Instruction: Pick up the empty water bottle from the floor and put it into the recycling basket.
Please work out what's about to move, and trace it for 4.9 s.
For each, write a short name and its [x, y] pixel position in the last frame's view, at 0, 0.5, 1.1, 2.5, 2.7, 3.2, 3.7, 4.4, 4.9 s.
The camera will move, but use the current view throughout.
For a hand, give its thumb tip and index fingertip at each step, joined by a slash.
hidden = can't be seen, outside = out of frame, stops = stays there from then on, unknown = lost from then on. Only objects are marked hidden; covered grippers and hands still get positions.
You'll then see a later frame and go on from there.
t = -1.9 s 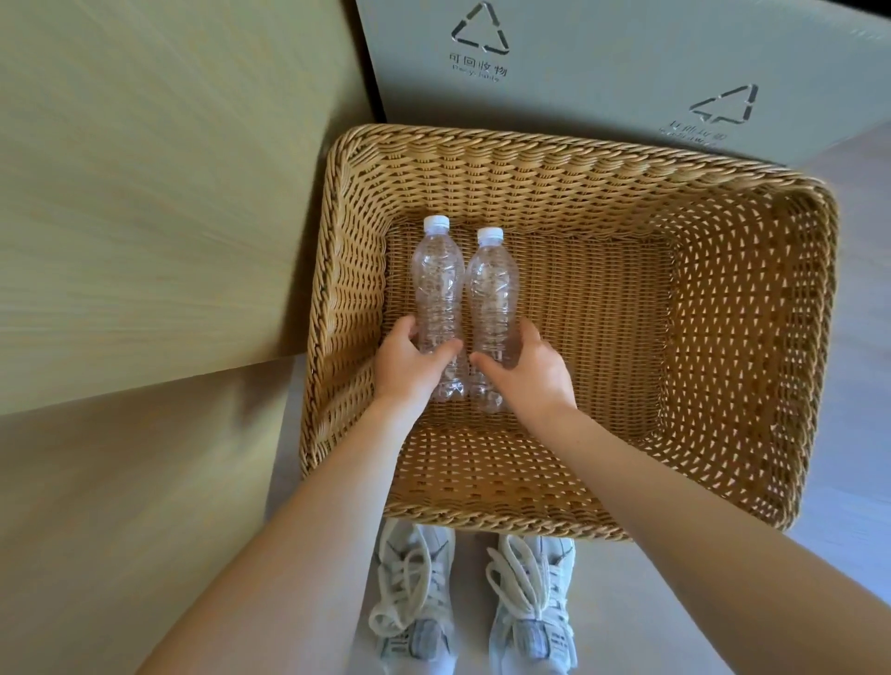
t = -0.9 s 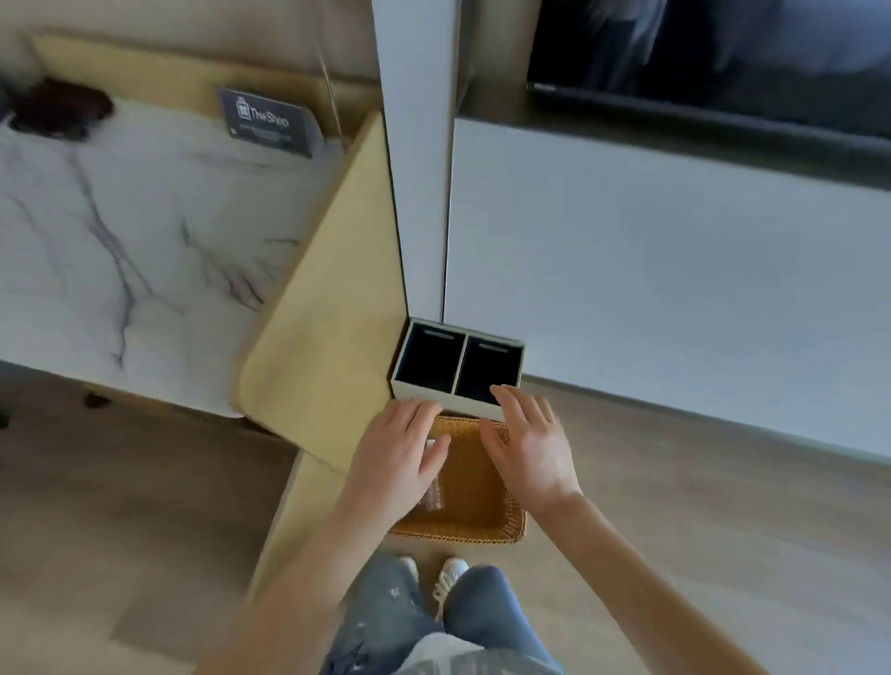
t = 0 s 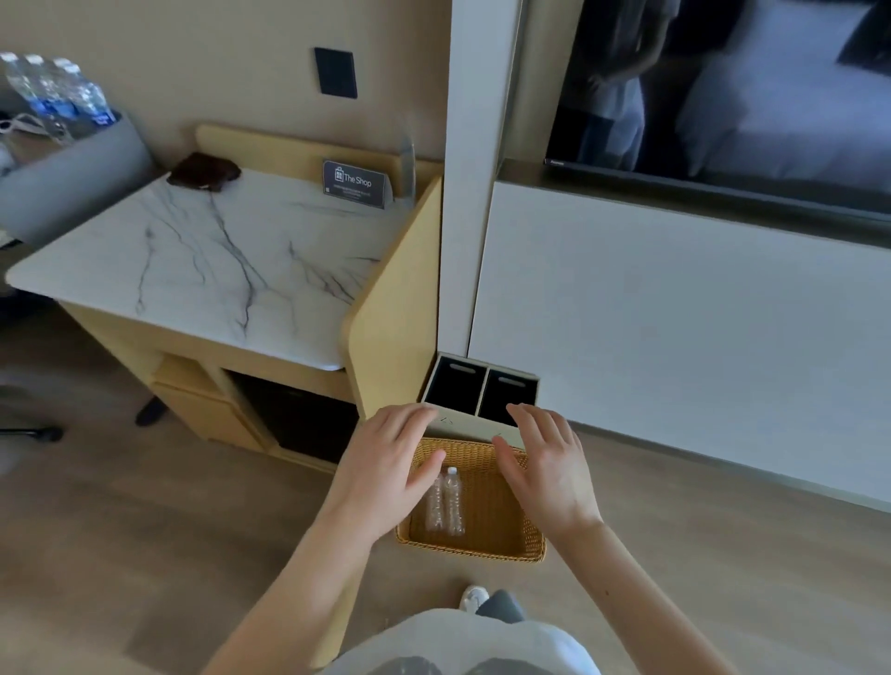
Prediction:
clear plastic bottle with white cap: hidden hidden [317, 564] [317, 564] [317, 564] [317, 564] [317, 564] [320, 567] [275, 535]
clear plastic bottle with white cap: hidden hidden hidden [353, 568] [353, 568] [353, 568] [353, 568] [347, 565] [319, 539]
left hand: [440, 448]/[432, 414] outside/[227, 642] outside outside outside/[4, 582] [194, 494]/[205, 479] [304, 554]/[309, 539] [323, 570]/[316, 561] [279, 543]/[275, 531]
right hand: [501, 438]/[512, 412] outside/[364, 651] outside outside [60, 646]/[103, 610] [233, 518]/[258, 503] [323, 564]/[340, 555] [329, 573]/[353, 574] [295, 552]/[324, 550]

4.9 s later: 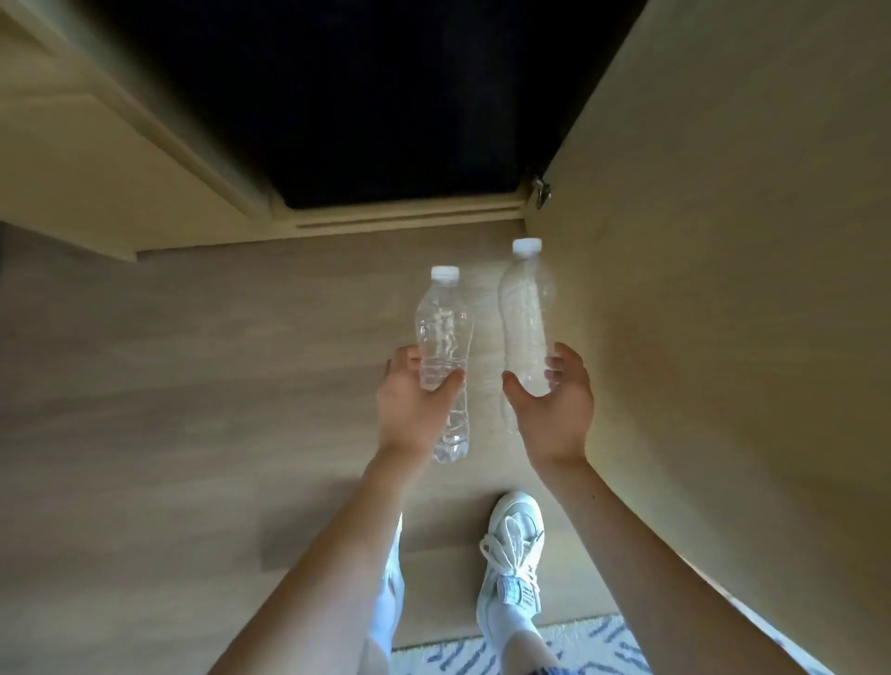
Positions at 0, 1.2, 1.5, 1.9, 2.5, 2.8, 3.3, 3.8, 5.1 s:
clear plastic bottle with white cap: [444, 362] hidden hidden hidden hidden hidden hidden hidden [685, 172]
clear plastic bottle with white cap: [528, 334] hidden hidden hidden hidden hidden hidden hidden [703, 171]

